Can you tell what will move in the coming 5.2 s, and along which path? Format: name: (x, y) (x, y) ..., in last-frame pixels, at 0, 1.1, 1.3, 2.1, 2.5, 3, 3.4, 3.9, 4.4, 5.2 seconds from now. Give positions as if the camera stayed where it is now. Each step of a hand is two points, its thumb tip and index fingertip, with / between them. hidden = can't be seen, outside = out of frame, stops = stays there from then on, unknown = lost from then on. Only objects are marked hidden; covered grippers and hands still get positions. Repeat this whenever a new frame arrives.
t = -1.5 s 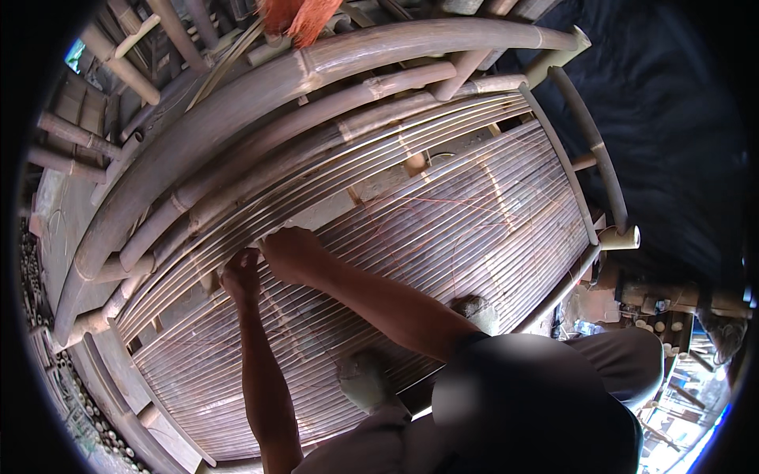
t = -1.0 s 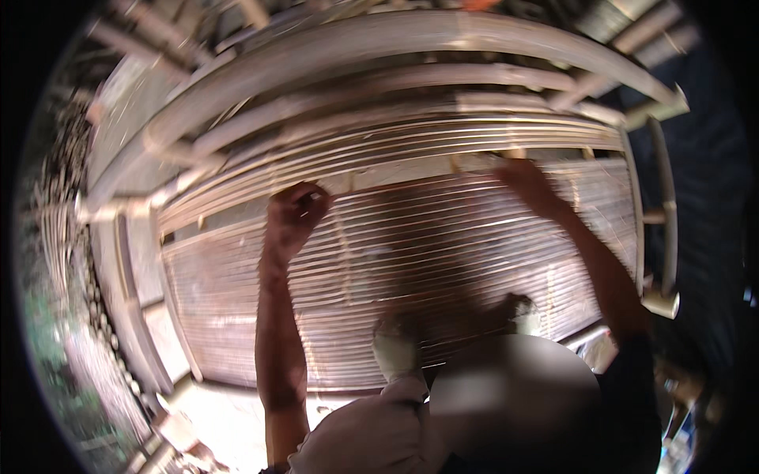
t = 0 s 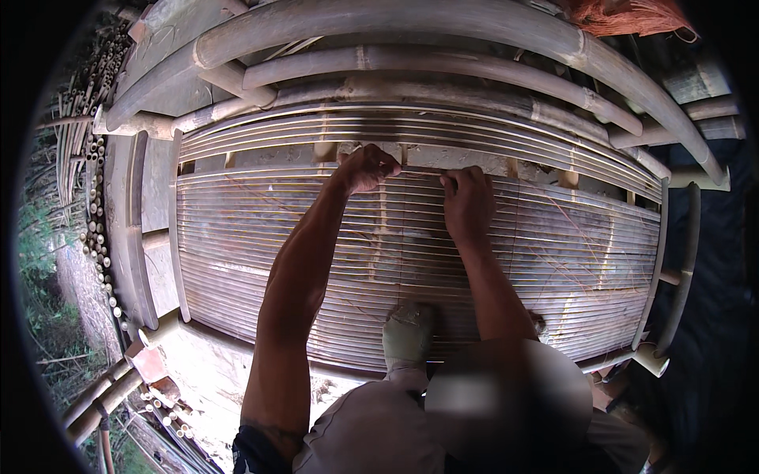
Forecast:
thin orange twine: (425, 174) (421, 194) (450, 192) (538, 203) hidden hidden hidden hidden hidden hidden
thin orange twine: (261, 197) (261, 197) (261, 197) hidden hidden hidden (303, 205) (343, 167) (283, 190) (265, 197)
left hand: (397, 170)/(397, 169) (404, 166)/(402, 168) (403, 170)/(405, 171) (372, 209)/(370, 184) (249, 314)/(242, 289) (302, 221)/(313, 198) (298, 200)/(298, 194) (256, 194)/(260, 197) (224, 166)/(225, 160) (195, 171)/(205, 171)
right hand: (446, 180)/(453, 175) (448, 221)/(455, 229) (472, 224)/(485, 233) (581, 210)/(581, 187) (412, 250)/(410, 239) (417, 194)/(415, 186) (306, 213)/(319, 206) (627, 134)/(617, 118) (271, 155)/(271, 151) (237, 166)/(240, 175)

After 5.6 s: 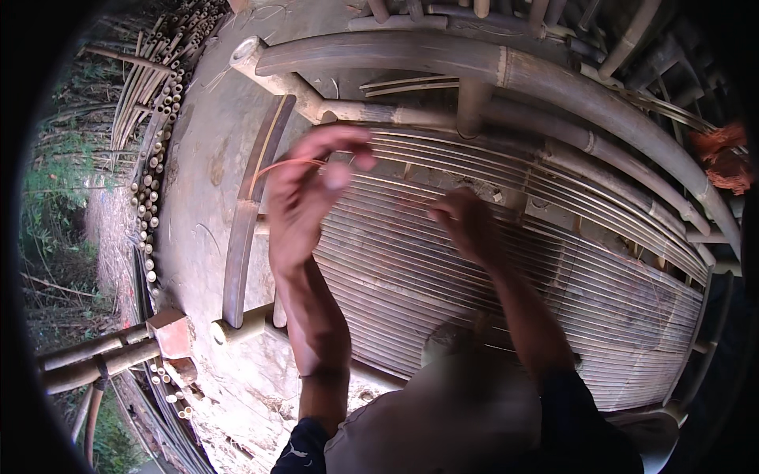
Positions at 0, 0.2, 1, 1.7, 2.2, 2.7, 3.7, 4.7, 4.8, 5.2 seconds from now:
thin orange twine: (374, 184) (475, 222) (484, 236) (461, 253) (675, 268) (649, 274) (399, 186) (490, 223) (537, 239) (476, 269)
long thin bamboo slat: hidden hidden hidden (495, 180) (558, 205) (551, 218) (502, 208) (502, 214) stops
left hand: (359, 184)/(369, 145) (376, 221)/(386, 197) (392, 187)/(392, 183) (397, 186)/(397, 183) (476, 201)/(479, 175) (465, 195)/(466, 190) (397, 178)/(397, 175) (371, 192)/(381, 171) (397, 172)/(396, 155) (402, 173)/(403, 174)
right hand: (432, 216)/(432, 206) (591, 277)/(566, 257) (537, 280)/(507, 272) (501, 312)/(507, 306) (737, 298)/(736, 281) unknown

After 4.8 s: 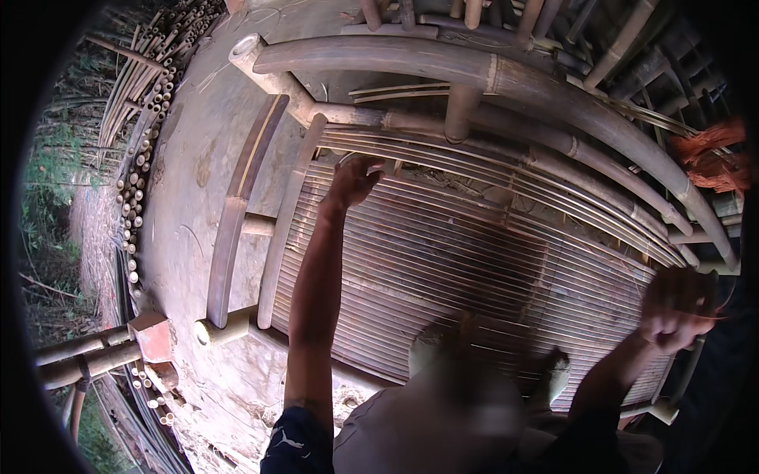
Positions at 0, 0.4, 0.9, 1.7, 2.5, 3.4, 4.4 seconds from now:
thin orange twine: hidden hidden hidden hidden hidden (531, 226) (563, 241)
thin orange twine: (522, 237) (460, 270) (466, 189) (460, 243) hidden hidden hidden
long thin bamboo slat: (498, 209) (498, 209) (498, 209) (498, 209) (555, 230) (550, 233) (550, 233)
left hand: (383, 174)/(382, 157) (386, 176)/(387, 177) (388, 179)/(387, 178) (385, 181)/(385, 172) (501, 225)/(498, 208) (527, 222)/(525, 214) (562, 231)/(561, 229)
right hand: (713, 292)/(712, 311) (535, 365)/(539, 374) (538, 219)/(534, 210) (545, 352)/(549, 321) (566, 251)/(575, 242) (553, 228)/(548, 231) (574, 252)/(572, 223)

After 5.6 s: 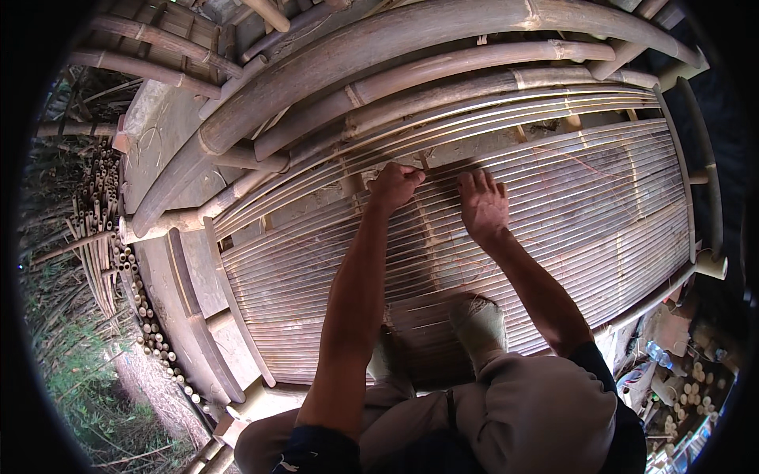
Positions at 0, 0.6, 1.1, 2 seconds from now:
thin orange twine: (441, 180) (445, 215) (489, 178) (543, 200)
right hand: (457, 192)/(466, 177) (455, 235)/(467, 241) (513, 176)/(511, 173) (565, 227)/(566, 221)

